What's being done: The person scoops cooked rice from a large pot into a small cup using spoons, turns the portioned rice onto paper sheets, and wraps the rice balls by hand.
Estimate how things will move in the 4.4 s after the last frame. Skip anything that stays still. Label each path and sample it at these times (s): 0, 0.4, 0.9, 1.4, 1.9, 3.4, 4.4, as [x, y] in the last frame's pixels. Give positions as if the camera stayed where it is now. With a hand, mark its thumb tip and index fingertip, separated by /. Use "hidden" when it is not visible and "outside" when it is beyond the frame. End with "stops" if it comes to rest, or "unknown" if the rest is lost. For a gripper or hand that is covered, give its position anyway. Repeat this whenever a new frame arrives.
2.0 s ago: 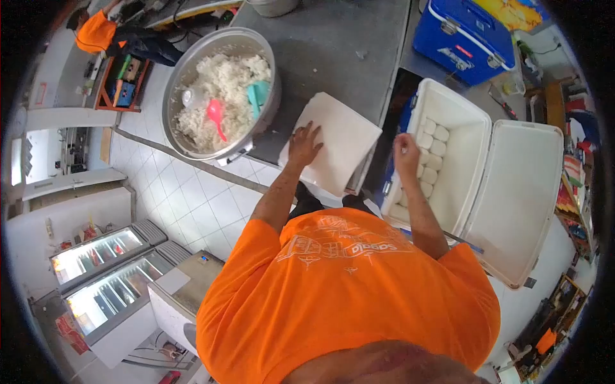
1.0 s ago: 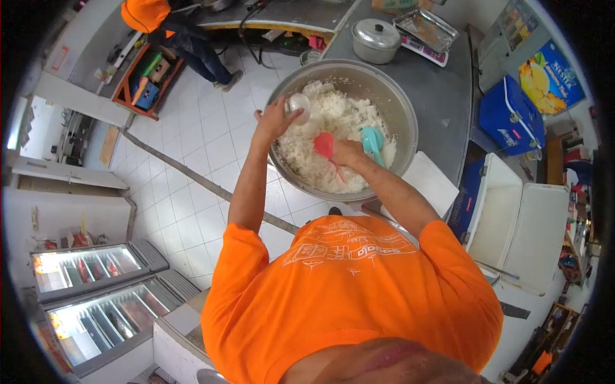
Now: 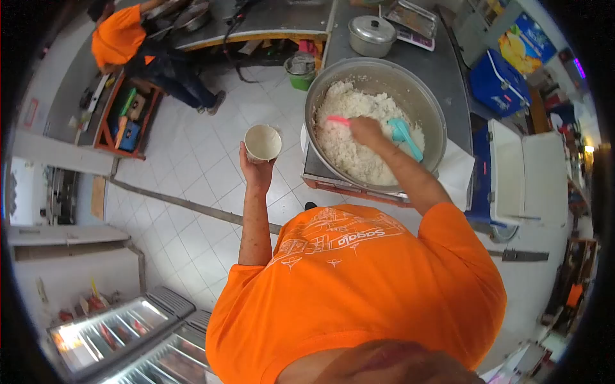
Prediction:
small clear plastic cup: [262, 143] [289, 125] [285, 134] [281, 122] [292, 102] [348, 108] [379, 130]
pink rice spoon: [340, 120] [343, 127] [345, 119] [337, 134] [337, 115] [369, 101] hidden
molded white rice ball: hidden hidden hidden hidden hidden [354, 102] [397, 127]
left hand: [240, 144]/[256, 132] [276, 117]/[276, 118] [271, 124]/[275, 126] [266, 113]/[270, 112] [280, 89]/[285, 89] [341, 88]/[355, 90] [382, 115]/[384, 108]
right hand: [355, 130]/[356, 130] [338, 135]/[345, 134] [352, 132]/[350, 130] [330, 134]/[341, 137] [342, 118]/[342, 119] [387, 112]/[379, 123] [423, 135]/[405, 118]

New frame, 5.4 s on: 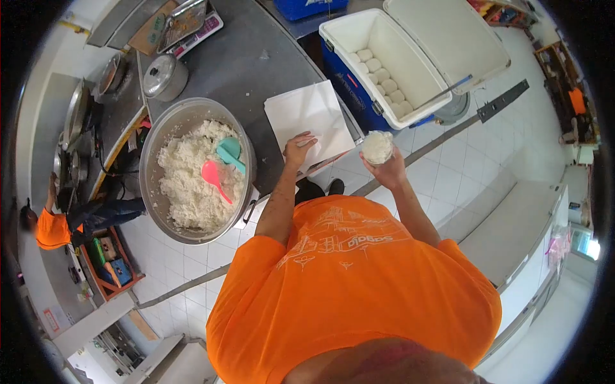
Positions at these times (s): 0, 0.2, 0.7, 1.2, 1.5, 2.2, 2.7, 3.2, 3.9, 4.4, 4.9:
small clear plastic cup: [377, 149] [368, 125] [349, 115] [324, 110] [338, 118] [269, 112] [225, 170] stops
molded white rice ball: [377, 147] [368, 123] [348, 111] [319, 106] [332, 113] [317, 117] [306, 120] [306, 120] [313, 117] stops
left hand: [315, 144]/[313, 139] [311, 143]/[311, 138] [289, 136]/[288, 135] [273, 130]/[271, 133] [274, 126]/[272, 129] [278, 132]/[271, 131] [281, 113]/[266, 111] [278, 125]/[278, 121] [313, 135]/[302, 118] [319, 138]/[303, 121] [319, 143]/[310, 123]
right hand: [374, 151]/[374, 140] [370, 122]/[363, 115] [362, 105]/[344, 103] [335, 95]/[322, 92] [342, 102]/[331, 100] [253, 127]/[250, 106] [296, 98]/[290, 86] [318, 101]/[315, 99] [333, 104]/[323, 98] [332, 116]/[331, 95] [337, 115]/[337, 119]

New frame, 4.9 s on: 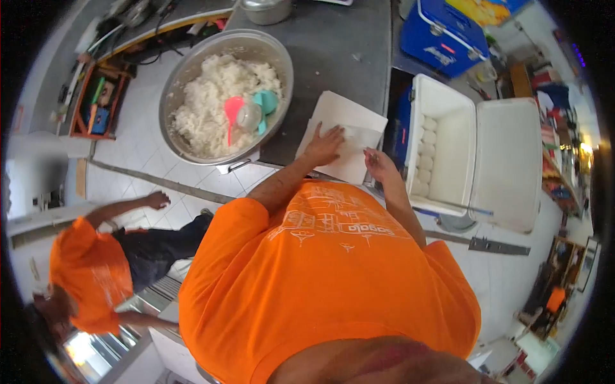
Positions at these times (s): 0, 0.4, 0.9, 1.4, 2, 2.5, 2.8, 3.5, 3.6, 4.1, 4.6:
white paper wrapping sheet: [354, 142] [351, 137] [346, 135] [343, 135] [344, 135] [355, 122] [358, 114] [338, 143] [339, 150] [344, 123] [345, 149]
molded white rice ball: [353, 139] [351, 136] [346, 135] [343, 135] [344, 135] [355, 122] [358, 114] [338, 143] [339, 150] [344, 123] [345, 149]
left hand: [337, 160]/[345, 139] [340, 137]/[339, 133] [330, 135]/[331, 133] [327, 133]/[328, 122] [331, 136]/[327, 133] [352, 108]/[354, 107] [350, 96]/[349, 97] [328, 152]/[345, 130] [325, 163]/[341, 149] [338, 136]/[346, 123] [339, 158]/[351, 136]
right hand: [369, 151]/[366, 153] [357, 145]/[362, 133] [364, 137]/[361, 133] [359, 138]/[361, 134] [358, 138]/[359, 135] [358, 140]/[359, 122] [357, 128]/[364, 124] [343, 144]/[340, 138] [340, 150]/[337, 144] [370, 132]/[351, 143] [348, 139]/[339, 133]

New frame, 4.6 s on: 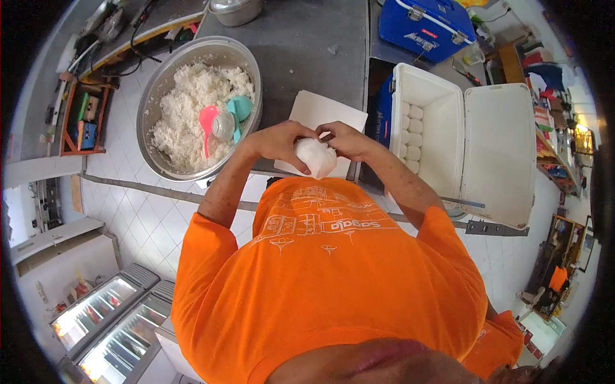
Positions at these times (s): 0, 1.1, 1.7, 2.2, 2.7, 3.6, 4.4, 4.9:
small clear plastic cup: [223, 125] [223, 125] [223, 125] [223, 125] [177, 104] [155, 117] [152, 109] [150, 108]
pink rice spoon: [207, 122] [207, 122] [207, 122] [207, 122] [207, 122] [198, 92] [189, 107] [172, 102]
white paper wrapping sheet: [316, 156] [401, 163] hidden hidden hidden hidden hidden hidden
molded white rice ball: [316, 156] [401, 163] hidden hidden hidden hidden hidden hidden
left hand: [307, 170]/[320, 145] [320, 164]/[315, 157] [304, 179]/[300, 170] [154, 131]/[154, 126] [142, 122]/[160, 108] [132, 121]/[140, 117] [130, 111]/[137, 108] [128, 111]/[135, 108]
right hand: [320, 145]/[312, 137] [399, 164]/[401, 157] [398, 151]/[401, 151] [230, 111]/[227, 90] [135, 120]/[132, 93] [201, 97]/[209, 97] [188, 112]/[197, 115] [170, 106]/[180, 106]

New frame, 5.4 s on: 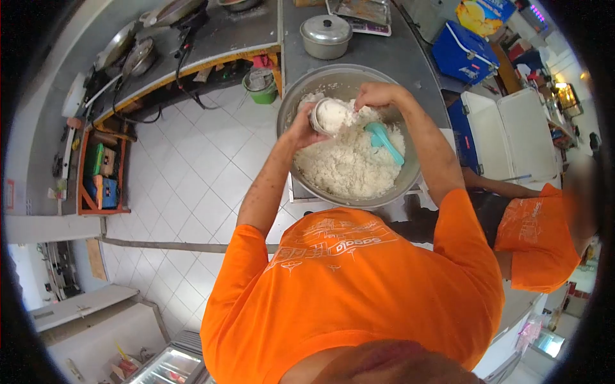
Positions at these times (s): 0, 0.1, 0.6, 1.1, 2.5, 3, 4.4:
small clear plastic cup: [329, 117] [334, 119] [326, 123] [327, 125] [445, 150] [456, 153] [271, 132]
pink rice spoon: [350, 108] [351, 101] [342, 115] [343, 108] [360, 158] [360, 158] [337, 133]
left hand: [313, 102]/[327, 105] [324, 109]/[342, 110] [304, 109]/[332, 110] [307, 107]/[328, 110] [325, 149]/[321, 133] [306, 163]/[284, 118] [269, 125]/[262, 122]
right hand: [359, 108]/[363, 109] [361, 102]/[365, 99] [370, 127]/[366, 118] [357, 127]/[354, 132] [444, 145]/[453, 141] [452, 148]/[462, 143] [342, 142]/[344, 141]

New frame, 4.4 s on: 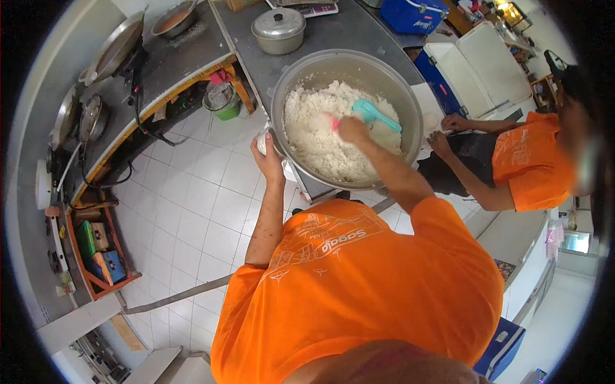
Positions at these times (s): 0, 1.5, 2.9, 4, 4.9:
small clear plastic cup: [266, 143] [278, 112] [285, 134] [327, 116] [433, 94]
pink rice spoon: [333, 122] [327, 118] [332, 127] [334, 104] [379, 128]
left hand: [269, 136]/[257, 136] [267, 102]/[263, 100] [262, 130]/[284, 121] [312, 100]/[327, 99] [353, 102]/[347, 100]
right hand: [341, 129]/[342, 127] [340, 119]/[337, 120] [345, 130]/[350, 130] [359, 109]/[355, 117] [442, 95]/[436, 89]

